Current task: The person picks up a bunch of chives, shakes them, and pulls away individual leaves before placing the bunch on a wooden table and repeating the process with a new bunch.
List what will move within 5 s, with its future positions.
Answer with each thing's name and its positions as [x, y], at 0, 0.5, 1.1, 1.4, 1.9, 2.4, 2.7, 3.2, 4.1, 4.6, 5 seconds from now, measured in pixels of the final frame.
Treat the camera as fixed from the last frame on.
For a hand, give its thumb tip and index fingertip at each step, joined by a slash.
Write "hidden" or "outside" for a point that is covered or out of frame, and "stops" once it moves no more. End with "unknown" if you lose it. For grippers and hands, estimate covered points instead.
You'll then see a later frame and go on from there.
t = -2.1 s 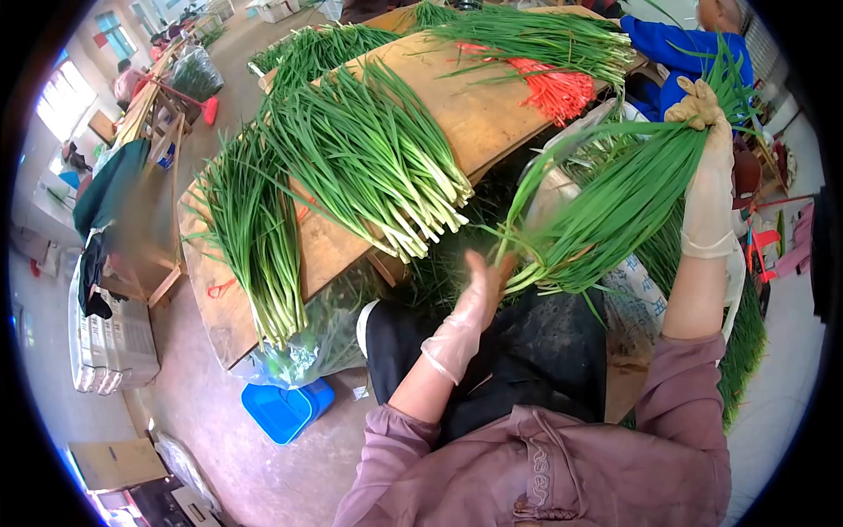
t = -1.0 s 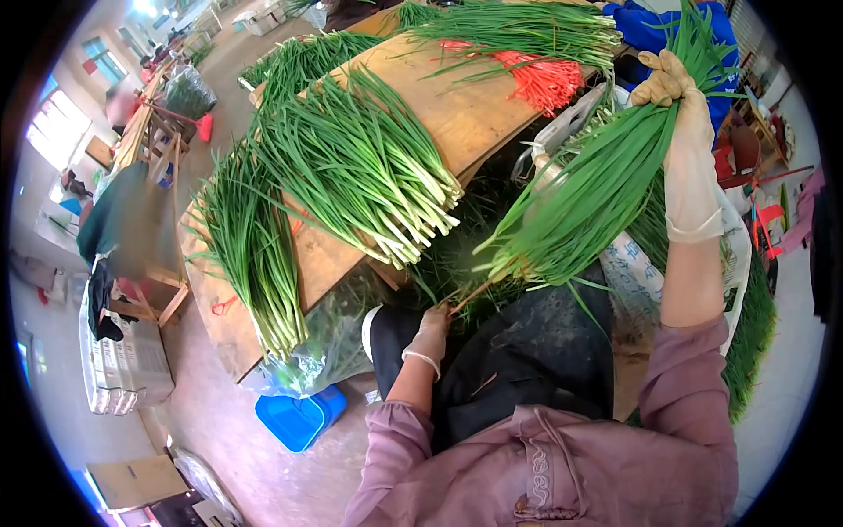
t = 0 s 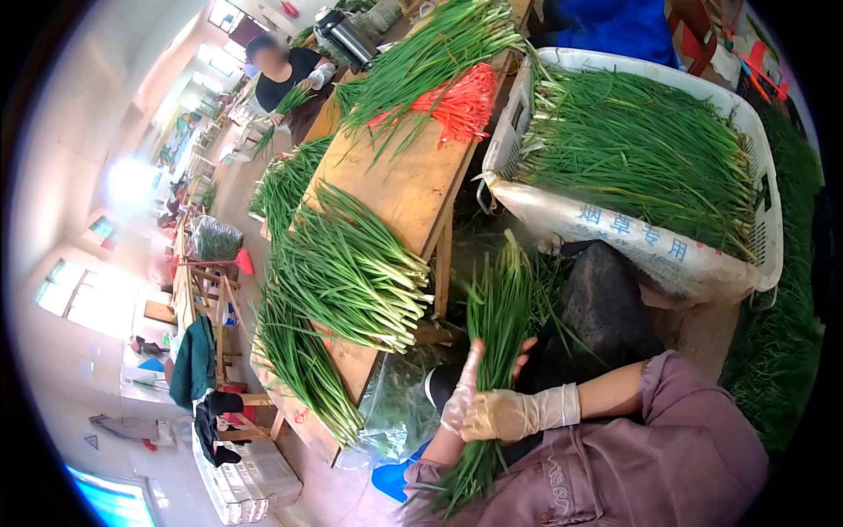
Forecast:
bunch of green chives: [498, 343] [481, 365] [464, 370] [467, 377] [459, 394] [468, 389] [469, 388] [471, 384] [471, 392] [475, 390] [485, 393]
left hand: [484, 340]/[517, 334] [492, 435]/[499, 423] [475, 428]/[483, 423] [478, 437]/[482, 430] [485, 449]/[483, 439] [490, 446]/[489, 438] [489, 445]/[490, 436] [488, 434]/[489, 426] [481, 447]/[486, 433] [484, 449]/[486, 434] [490, 450]/[491, 440]
right hand: [481, 440]/[453, 430] [522, 309]/[532, 299] [528, 298]/[518, 299] [550, 252]/[535, 259] [521, 314]/[532, 331] [517, 337]/[521, 347] [520, 328]/[526, 350] [493, 401]/[509, 407] [495, 324]/[500, 316] [534, 306]/[518, 279] [508, 339]/[507, 325]

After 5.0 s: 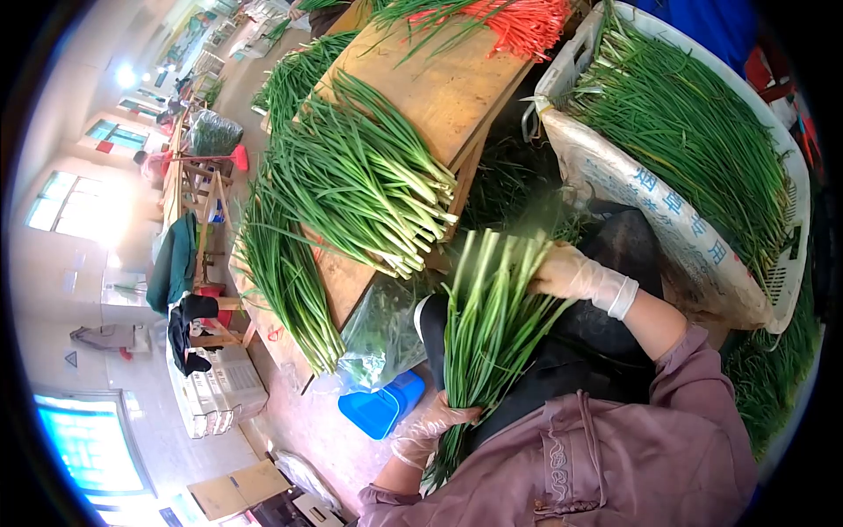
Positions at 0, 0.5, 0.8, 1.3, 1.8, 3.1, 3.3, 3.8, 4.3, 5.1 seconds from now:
bunch of green chives: [487, 343] [481, 348] [482, 351] [485, 366] [457, 361] [393, 404] [395, 394] [421, 381] [427, 371] [426, 373]
left hand: [481, 409]/[482, 397] [471, 415]/[476, 396] [469, 419]/[478, 396] [461, 429]/[474, 404] [436, 431]/[449, 401] [389, 460]/[399, 444] [397, 448]/[407, 430] [407, 418]/[439, 392] [444, 426]/[447, 406] [445, 432]/[444, 411]
right hand: [526, 287]/[527, 271] [545, 198]/[554, 185] [524, 282]/[517, 277] [532, 310]/[523, 311] [523, 203]/[519, 207] [541, 230]/[537, 252] [562, 230]/[551, 215] [380, 360]/[393, 390] [415, 290]/[414, 316] [461, 313]/[465, 307]

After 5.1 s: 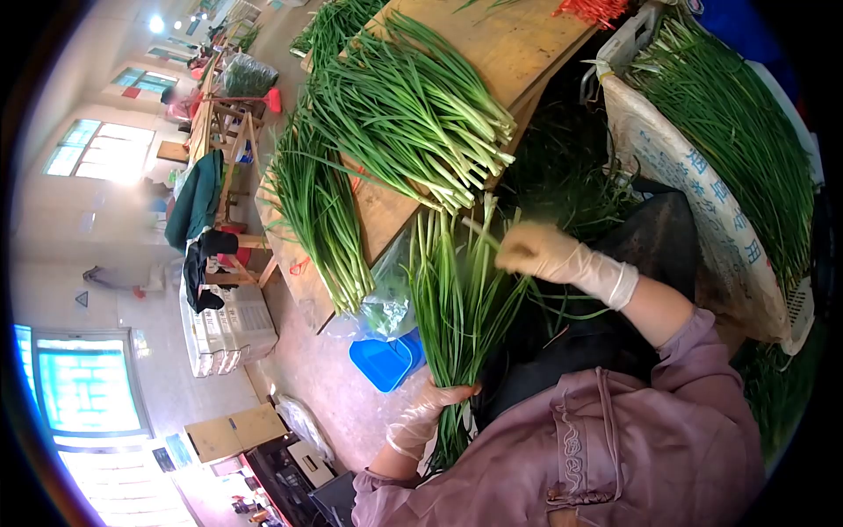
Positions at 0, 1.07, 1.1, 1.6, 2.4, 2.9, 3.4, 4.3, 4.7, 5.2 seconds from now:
bunch of green chives: [457, 321] [468, 344] [469, 343] [497, 333] [493, 330] [494, 325] [499, 331] [448, 317] [453, 2] [484, 8]
left hand: [469, 388]/[469, 366] [465, 419]/[468, 389] [467, 418]/[469, 388] [441, 366]/[462, 339] [459, 358]/[459, 321] [451, 357]/[464, 322] [457, 359]/[460, 325] [375, 317]/[389, 275] outside [364, 142]/[349, 134]
right hand: [507, 260]/[510, 255] [577, 174]/[585, 144] [574, 178]/[586, 140] [589, 189]/[581, 187] [539, 319]/[531, 308] [522, 325]/[506, 312] [527, 282]/[521, 275] [516, 338]/[439, 240] outside [530, 99]/[513, 84]

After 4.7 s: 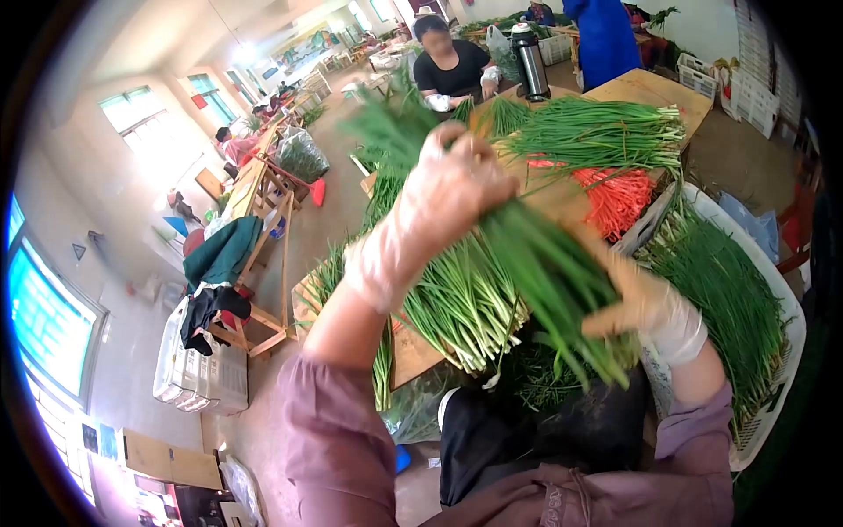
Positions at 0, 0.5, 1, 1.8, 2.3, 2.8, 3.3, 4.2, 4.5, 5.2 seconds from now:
bunch of green chives: [516, 237] [531, 219] [531, 219] [531, 219] hidden hidden hidden hidden hidden hidden
large pile of chives: [454, 290] [454, 290] [454, 290] [496, 239] [518, 231] stops
left hand: [483, 176]/[516, 157] [422, 307]/[412, 296] [454, 329]/[413, 310] [485, 311]/[481, 301] [479, 362]/[483, 353] [482, 356]/[492, 354] [494, 356]/[497, 362] [504, 348]/[510, 346] [503, 353]/[504, 348] [507, 354]/[505, 353]
right hand: [587, 306]/[565, 205] [543, 305]/[534, 292] [539, 354]/[533, 356] [534, 295]/[522, 277] [506, 363]/[522, 360] [543, 308]/[546, 294] [499, 396]/[508, 401] [515, 359]/[521, 362] [523, 361]/[524, 369] [516, 358]/[514, 375]

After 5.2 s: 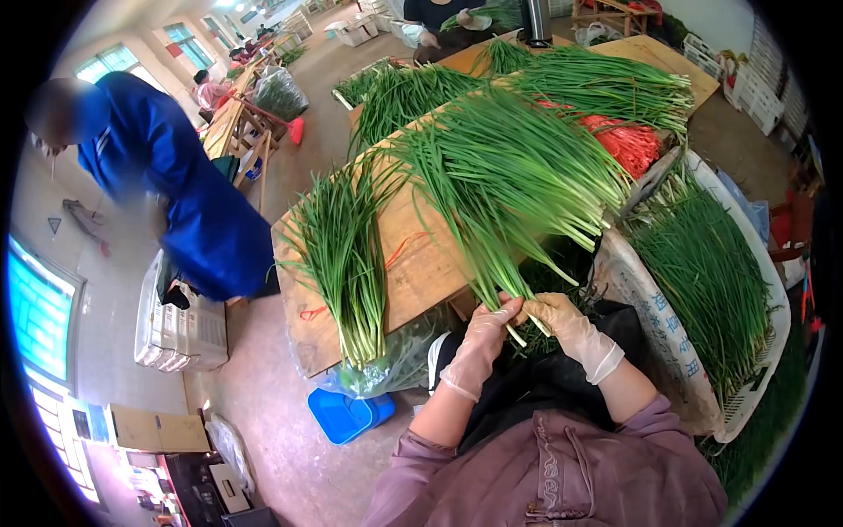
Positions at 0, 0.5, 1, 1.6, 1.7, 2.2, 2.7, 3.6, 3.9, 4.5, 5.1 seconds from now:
small bunch of chives: [485, 261] [463, 260] [462, 259] [464, 258] [471, 256] [472, 261] [415, 246] [461, 249] [482, 250] [470, 234] [452, 244]
left hand: [516, 294]/[513, 293] [499, 289]/[495, 291] [504, 297]/[501, 292] [515, 293]/[515, 281] [508, 290]/[507, 280] [517, 295]/[520, 289] [454, 287]/[456, 288] [520, 277]/[523, 274] [524, 283]/[534, 284] [521, 261]/[532, 265] [503, 273]/[514, 268]
right hand: [530, 298]/[525, 317] [548, 284]/[548, 299] [537, 304]/[547, 285] [527, 305]/[537, 307] [540, 302]/[550, 305] [524, 303]/[524, 295] [582, 307]/[590, 301] [544, 266]/[544, 277] [530, 310]/[535, 320] [584, 261]/[600, 244] [581, 248]/[571, 285]

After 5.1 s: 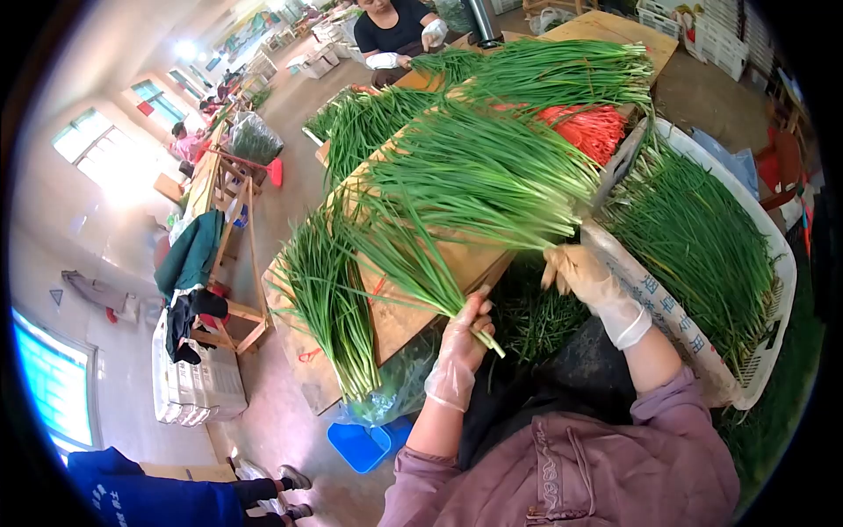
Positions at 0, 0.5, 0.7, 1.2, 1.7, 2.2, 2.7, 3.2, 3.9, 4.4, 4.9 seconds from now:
small bunch of chives: [421, 270] [441, 269] [450, 268] [414, 266] [430, 267] [450, 266] [430, 265] [432, 259] [420, 274] [429, 276] [436, 269]
left hand: [476, 290]/[489, 282] [489, 289]/[491, 283] [496, 293]/[499, 288] [465, 278]/[467, 275] [487, 286]/[486, 276] [505, 293]/[501, 285] [481, 288]/[482, 282] [490, 287]/[491, 283] [475, 304]/[475, 300] [486, 298]/[485, 291] [495, 301]/[492, 290]
right hand: [546, 255]/[544, 292] [522, 314]/[548, 320] [508, 297]/[521, 306] [550, 294]/[570, 283] [529, 273]/[525, 298] [508, 308]/[514, 308] [552, 337]/[562, 332] [514, 286]/[519, 265] [539, 267]/[538, 264] [564, 258]/[552, 260] [539, 280]/[531, 293]

